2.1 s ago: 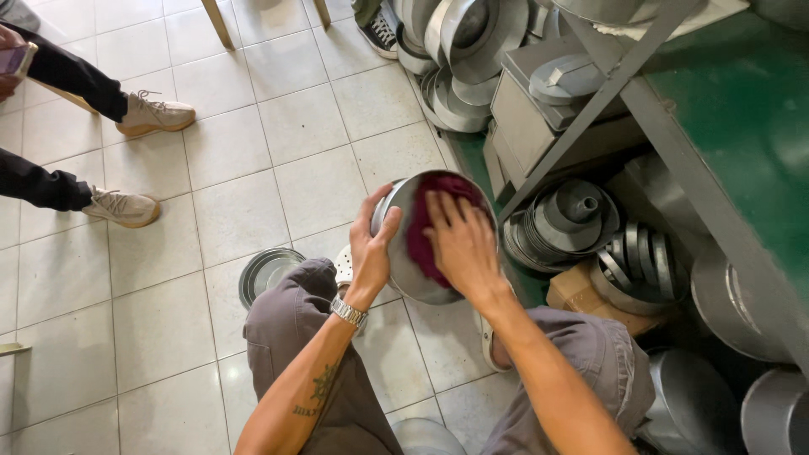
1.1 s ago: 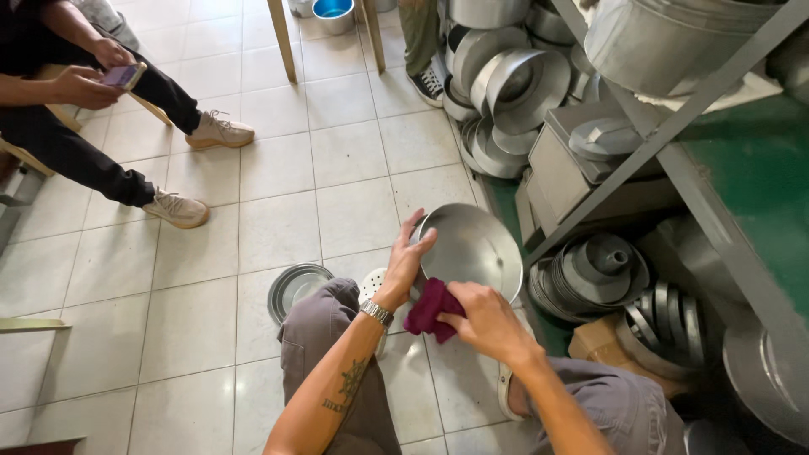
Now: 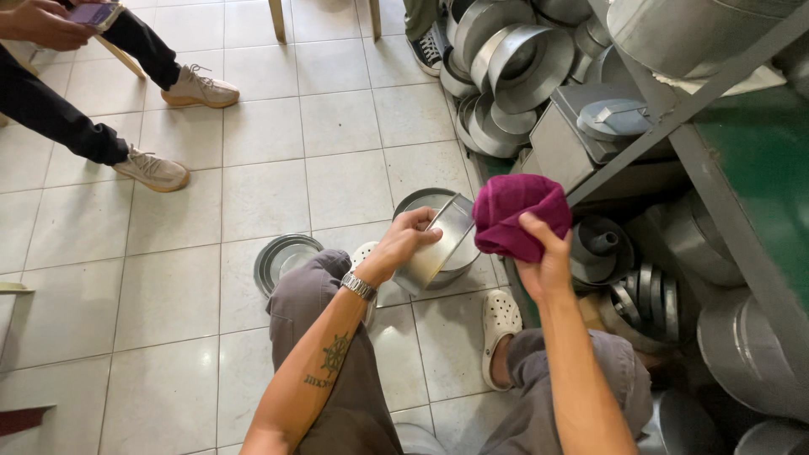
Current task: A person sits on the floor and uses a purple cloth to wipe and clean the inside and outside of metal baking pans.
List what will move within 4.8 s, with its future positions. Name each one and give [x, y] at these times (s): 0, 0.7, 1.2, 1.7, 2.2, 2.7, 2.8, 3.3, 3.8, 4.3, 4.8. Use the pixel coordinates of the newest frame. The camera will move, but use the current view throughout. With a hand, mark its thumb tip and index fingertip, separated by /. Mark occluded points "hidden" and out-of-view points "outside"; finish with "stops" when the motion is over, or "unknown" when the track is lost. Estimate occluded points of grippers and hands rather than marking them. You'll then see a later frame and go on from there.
round metal baking pan: [439, 245] [441, 245] [449, 248] [472, 243] [467, 242] [452, 239] [448, 245] [457, 245] [469, 228] [470, 220] [462, 222]
purple cloth: [520, 215] [460, 224] [484, 225] [518, 234] [508, 226] [458, 229] [469, 227] [499, 226] [517, 210] [507, 198] [454, 235]
left hand: [442, 241]/[440, 241] [442, 211]/[449, 229] [448, 232]/[457, 237] [455, 238]/[466, 237] [471, 215]/[463, 239] [445, 203]/[464, 213] [444, 206]/[461, 220] [442, 230]/[459, 228] [444, 195]/[458, 219] [456, 200]/[466, 219] [460, 201]/[464, 199]
right hand: [540, 215]/[537, 205] [460, 254]/[451, 214] [479, 239]/[484, 217] [541, 215]/[527, 211] [521, 225]/[509, 209] [439, 265]/[439, 231] [457, 250]/[456, 215] [503, 222]/[500, 209] [524, 203]/[519, 196] [512, 200]/[514, 170] [454, 258]/[443, 240]

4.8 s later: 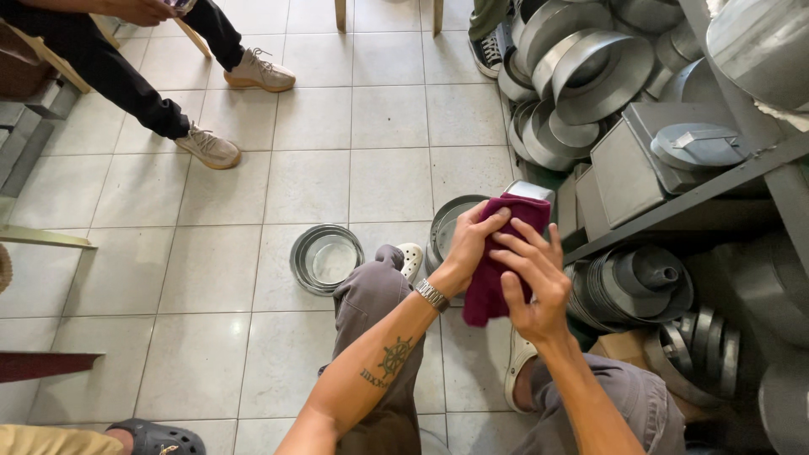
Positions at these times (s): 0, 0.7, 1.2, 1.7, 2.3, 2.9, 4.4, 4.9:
round metal baking pan: [511, 238] [479, 243] [457, 209] [482, 216] [499, 247] [498, 256] [535, 246] [507, 259]
purple cloth: [503, 253] [483, 231] [503, 208] [524, 172] [528, 208] [533, 230] [566, 256] [526, 240]
left hand: [512, 216]/[516, 214] [481, 204]/[486, 210] [427, 180]/[455, 187] [448, 183]/[465, 196] [500, 213]/[501, 241] [502, 224]/[510, 242] [518, 250]/[534, 246] [505, 219]/[515, 243]
right hand: [500, 277]/[490, 256] [460, 287]/[466, 248] [526, 208]/[503, 186] [525, 178]/[522, 156] [535, 242]/[526, 207] [529, 261]/[515, 225] [592, 220]/[580, 226] [526, 268]/[523, 228]

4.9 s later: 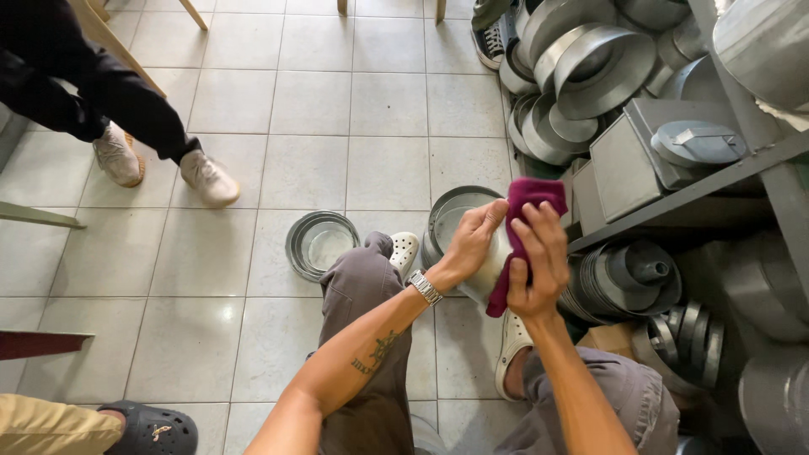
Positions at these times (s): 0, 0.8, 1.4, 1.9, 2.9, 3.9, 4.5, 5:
round metal baking pan: [506, 253] [493, 185] [529, 237] [516, 240] [549, 242] [522, 243] [554, 234] [573, 204]
purple cloth: [527, 234] [547, 235] [556, 241] [523, 239] [592, 241] [554, 223] [554, 259] [513, 293]
left hand: [505, 213]/[515, 238] [445, 163]/[464, 195] [526, 225]/[514, 249] [531, 224]/[516, 243] [544, 250]/[517, 270] [524, 221]/[515, 243] [518, 240]/[502, 262] [537, 244]/[526, 261]
right hand: [527, 262]/[524, 222] [580, 222]/[574, 212] [588, 222]/[569, 201] [527, 249]/[533, 214] [614, 221]/[587, 207] [560, 244]/[553, 213] [597, 223]/[579, 202] [527, 254]/[527, 241]

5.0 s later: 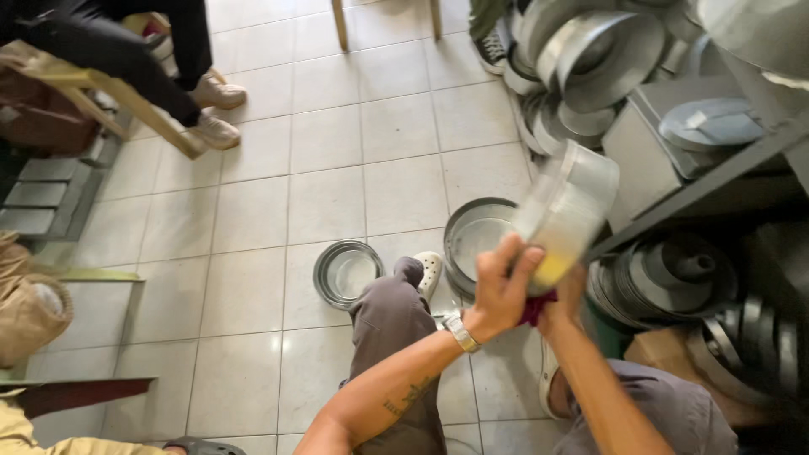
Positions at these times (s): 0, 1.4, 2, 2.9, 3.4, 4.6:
round metal baking pan: [566, 215] [499, 275] [527, 242] [520, 252] [546, 249] [548, 258]
purple cloth: [536, 307] [579, 309] [520, 316] [548, 252] [545, 272] [547, 270]
left hand: [535, 261]/[528, 279] [487, 229]/[469, 262] [533, 253]/[508, 200] [511, 229]/[500, 198] [528, 242]/[517, 204] [522, 234]/[519, 205]
right hand: [545, 265]/[544, 251] [578, 283]/[553, 272] [479, 315]/[491, 287] [560, 283]/[546, 252] [558, 258]/[565, 235] [555, 252]/[554, 249]

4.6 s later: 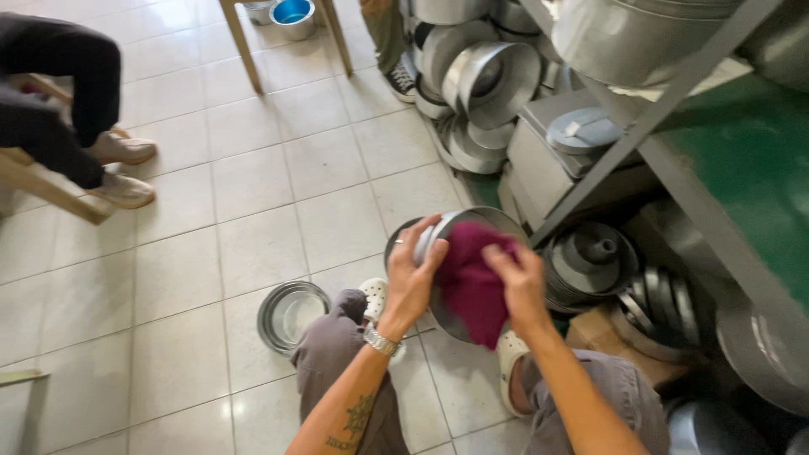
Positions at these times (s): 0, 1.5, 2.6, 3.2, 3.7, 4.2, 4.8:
round metal baking pan: [474, 268] [477, 275] [462, 261] [470, 265] [465, 262] [447, 266] [435, 253]
purple cloth: [477, 278] [474, 283] [496, 263] [508, 264] [446, 266] [469, 280] [429, 316]
left hand: [447, 249]/[441, 223] [442, 245]/[437, 219] [420, 236]/[418, 212] [431, 238]/[428, 214] [430, 237]/[428, 213] [441, 258]/[425, 227] [404, 228]/[402, 211]
right hand: [480, 260]/[479, 257] [472, 283]/[473, 263] [516, 278]/[515, 269] [521, 260]/[534, 229] [434, 309]/[419, 286] [473, 298]/[473, 276] [431, 339]/[426, 315]

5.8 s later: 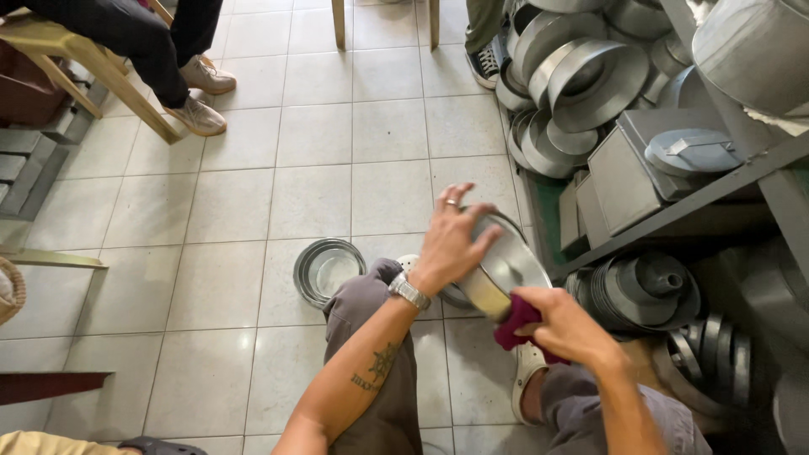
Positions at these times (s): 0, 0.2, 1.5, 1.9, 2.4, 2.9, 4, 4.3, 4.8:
round metal baking pan: [502, 265] [497, 264] [484, 268] [491, 269] [490, 279] [503, 283] [569, 271] [550, 263] [533, 268]
purple cloth: [521, 325] [547, 310] [504, 261] [517, 253] [528, 271] [528, 268] [545, 233] [564, 295] [545, 259]
left hand: [502, 236]/[498, 219] [528, 280]/[508, 278] [488, 245]/[490, 253] [512, 239]/[504, 259] [502, 257]/[513, 261] [517, 243]/[510, 281] [550, 282]/[530, 310] [525, 260]/[541, 263] [509, 244]/[514, 277]
right hand: [518, 340]/[510, 316] [538, 324]/[529, 294] [507, 282]/[495, 250] [516, 274]/[507, 243] [529, 282]/[529, 239] [526, 289]/[526, 245] [580, 248]/[570, 235] [613, 250]/[594, 238] [532, 297]/[521, 251]

